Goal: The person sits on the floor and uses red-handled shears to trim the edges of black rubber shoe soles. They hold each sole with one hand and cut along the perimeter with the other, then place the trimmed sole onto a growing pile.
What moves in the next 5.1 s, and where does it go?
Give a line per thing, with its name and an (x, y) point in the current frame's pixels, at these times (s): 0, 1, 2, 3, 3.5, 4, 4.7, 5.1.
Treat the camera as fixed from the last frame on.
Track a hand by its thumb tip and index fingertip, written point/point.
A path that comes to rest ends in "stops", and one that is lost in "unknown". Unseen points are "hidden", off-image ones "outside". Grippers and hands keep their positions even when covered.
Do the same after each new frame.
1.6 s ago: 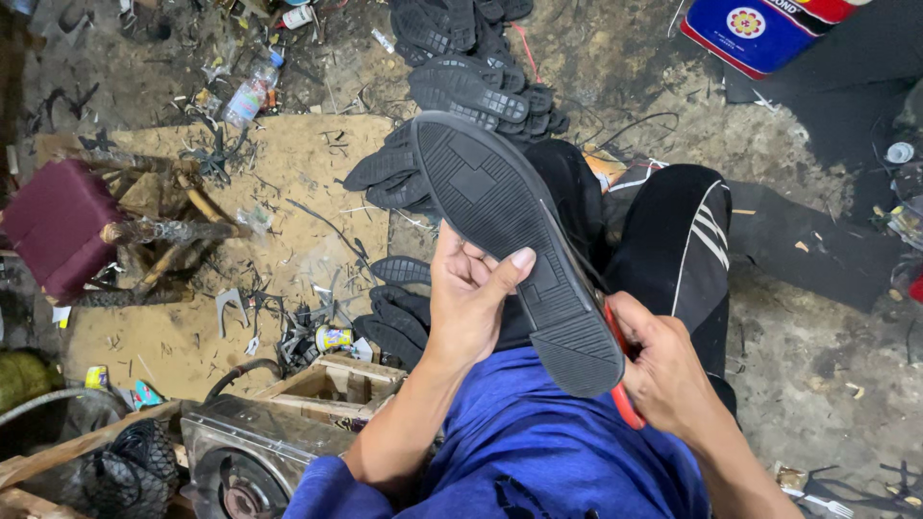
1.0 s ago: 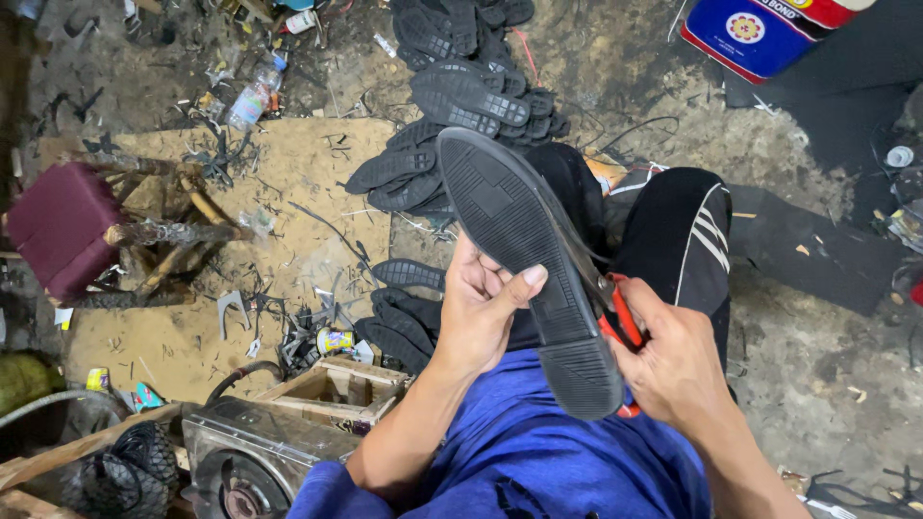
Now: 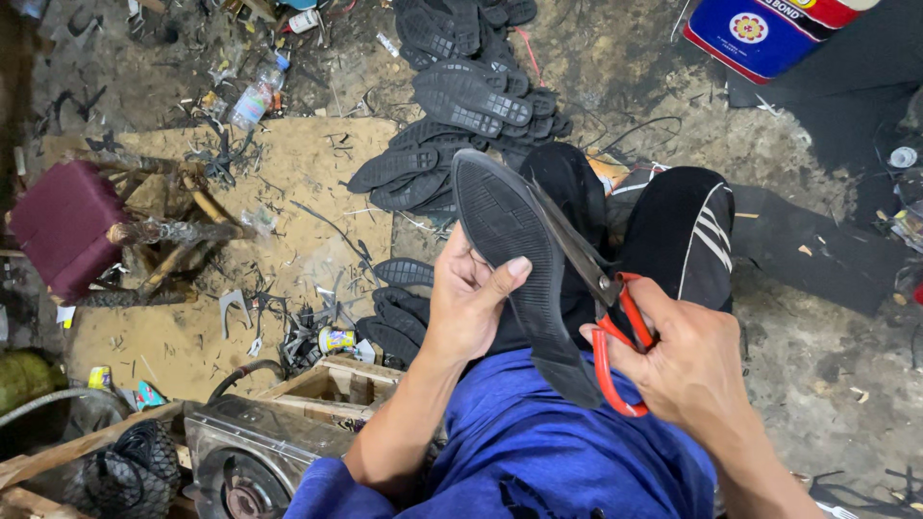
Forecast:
red-handled shears: (604, 285) (598, 294) (617, 280) (627, 269) (824, 228) (765, 244) (600, 307) (596, 308)
black rubber shoe sole: (528, 274) (511, 273) (506, 272) (529, 263) (610, 269) (538, 253) (437, 225) (447, 228)
left hand: (524, 266)/(508, 208) (510, 260)/(499, 202) (505, 251)/(502, 214) (518, 257)/(507, 208) (530, 309)/(523, 289) (444, 246)/(427, 205) (462, 237)/(438, 203) (467, 238)/(439, 203)
right hand: (581, 335)/(620, 297) (589, 338)/(614, 300) (603, 316)/(622, 325) (601, 302)/(601, 295) (681, 264)/(718, 236) (643, 286)/(680, 260) (581, 361)/(623, 304) (574, 365)/(621, 314)

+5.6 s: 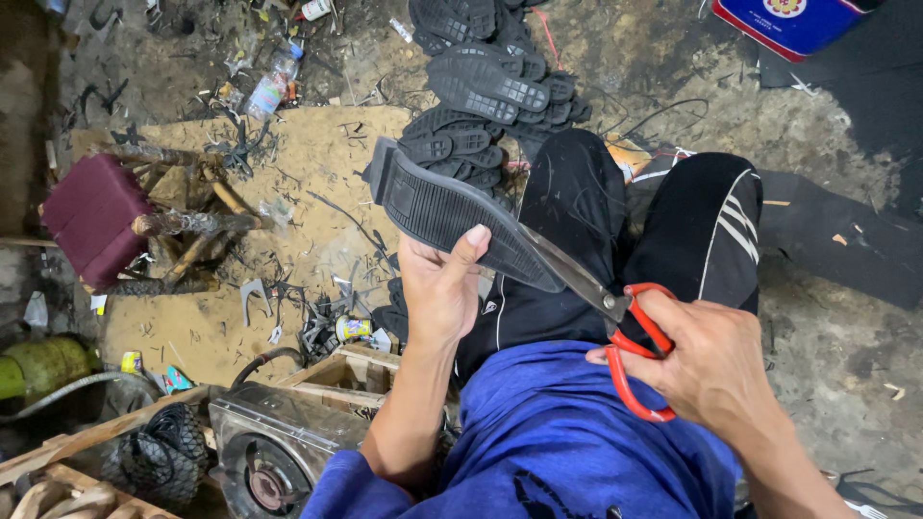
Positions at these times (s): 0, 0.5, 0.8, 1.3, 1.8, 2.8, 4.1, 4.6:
red-handled shears: (610, 303) (667, 267) (643, 280) (621, 300) (603, 280) (616, 302) (612, 283) (638, 271)
black rubber shoe sole: (459, 219) (496, 236) (517, 251) (515, 252) (533, 266) (503, 270) (506, 246) (411, 146)
left hand: (478, 232)/(451, 195) (548, 278)/(508, 208) (453, 207)/(448, 175) (496, 239)/(483, 195) (534, 275)/(530, 227) (507, 284)/(508, 186) (513, 259)/(507, 208) (491, 225)/(445, 162)
right hand: (587, 359)/(642, 317) (604, 318)/(630, 292) (603, 322)/(623, 304) (601, 352)/(636, 320) (575, 354)/(624, 278) (609, 372)/(647, 309) (595, 343)/(640, 296) (615, 323)/(630, 296)

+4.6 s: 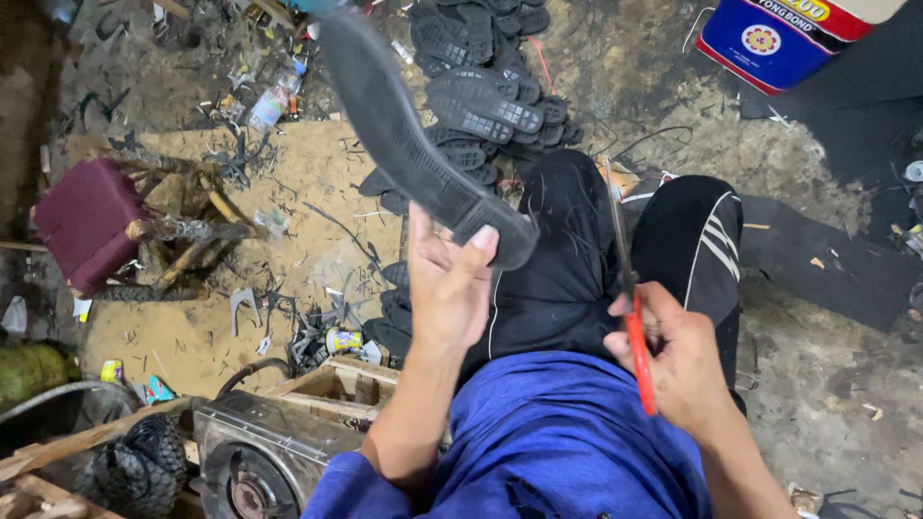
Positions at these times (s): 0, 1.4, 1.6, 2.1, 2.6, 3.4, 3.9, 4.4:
red-handled shears: (627, 285) (566, 288) (564, 290) (571, 313) (572, 309) (707, 262) (712, 249) (728, 254)
black rubber shoe sole: (411, 156) (467, 205) (462, 203) (476, 193) (470, 193) (391, 214) (402, 291) (453, 324)
left hand: (487, 234)/(444, 173) (486, 247)/(473, 195) (483, 247)/(472, 197) (468, 236)/(477, 203) (471, 230)/(484, 213) (398, 232)/(382, 208) (409, 298)/(394, 288) (516, 303)/(505, 299)
right hand: (605, 336)/(619, 310) (540, 346)/(591, 288) (538, 353)/(588, 297) (559, 371)/(584, 323) (551, 364)/(587, 322) (700, 291)/(681, 293) (707, 273)/(692, 283) (724, 279)/(712, 295)

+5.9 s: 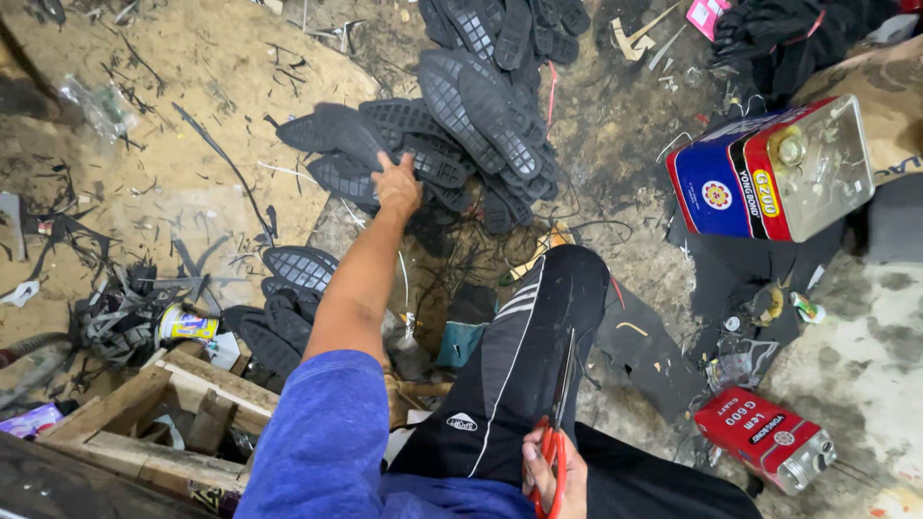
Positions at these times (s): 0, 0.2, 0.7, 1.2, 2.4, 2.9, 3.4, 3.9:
red-handled shears: (557, 418) (556, 417) (547, 381) (591, 365) (594, 423) (557, 425) stops
black rubber shoe sole: (353, 137) (358, 142) (407, 298) hidden hidden outside outside outside
left hand: (420, 184)/(409, 154) (408, 188)/(399, 166) (403, 264)/(392, 251) (457, 280)/(472, 285) (546, 333)/(538, 262) (522, 320)/(498, 248) stops
right hand: (526, 446)/(527, 441) (525, 440)/(526, 434) (519, 406)/(517, 402) (557, 384)/(552, 377) (559, 458)/(558, 418) (536, 468)/(546, 424) (523, 472)/(556, 436) (523, 464)/(560, 435)

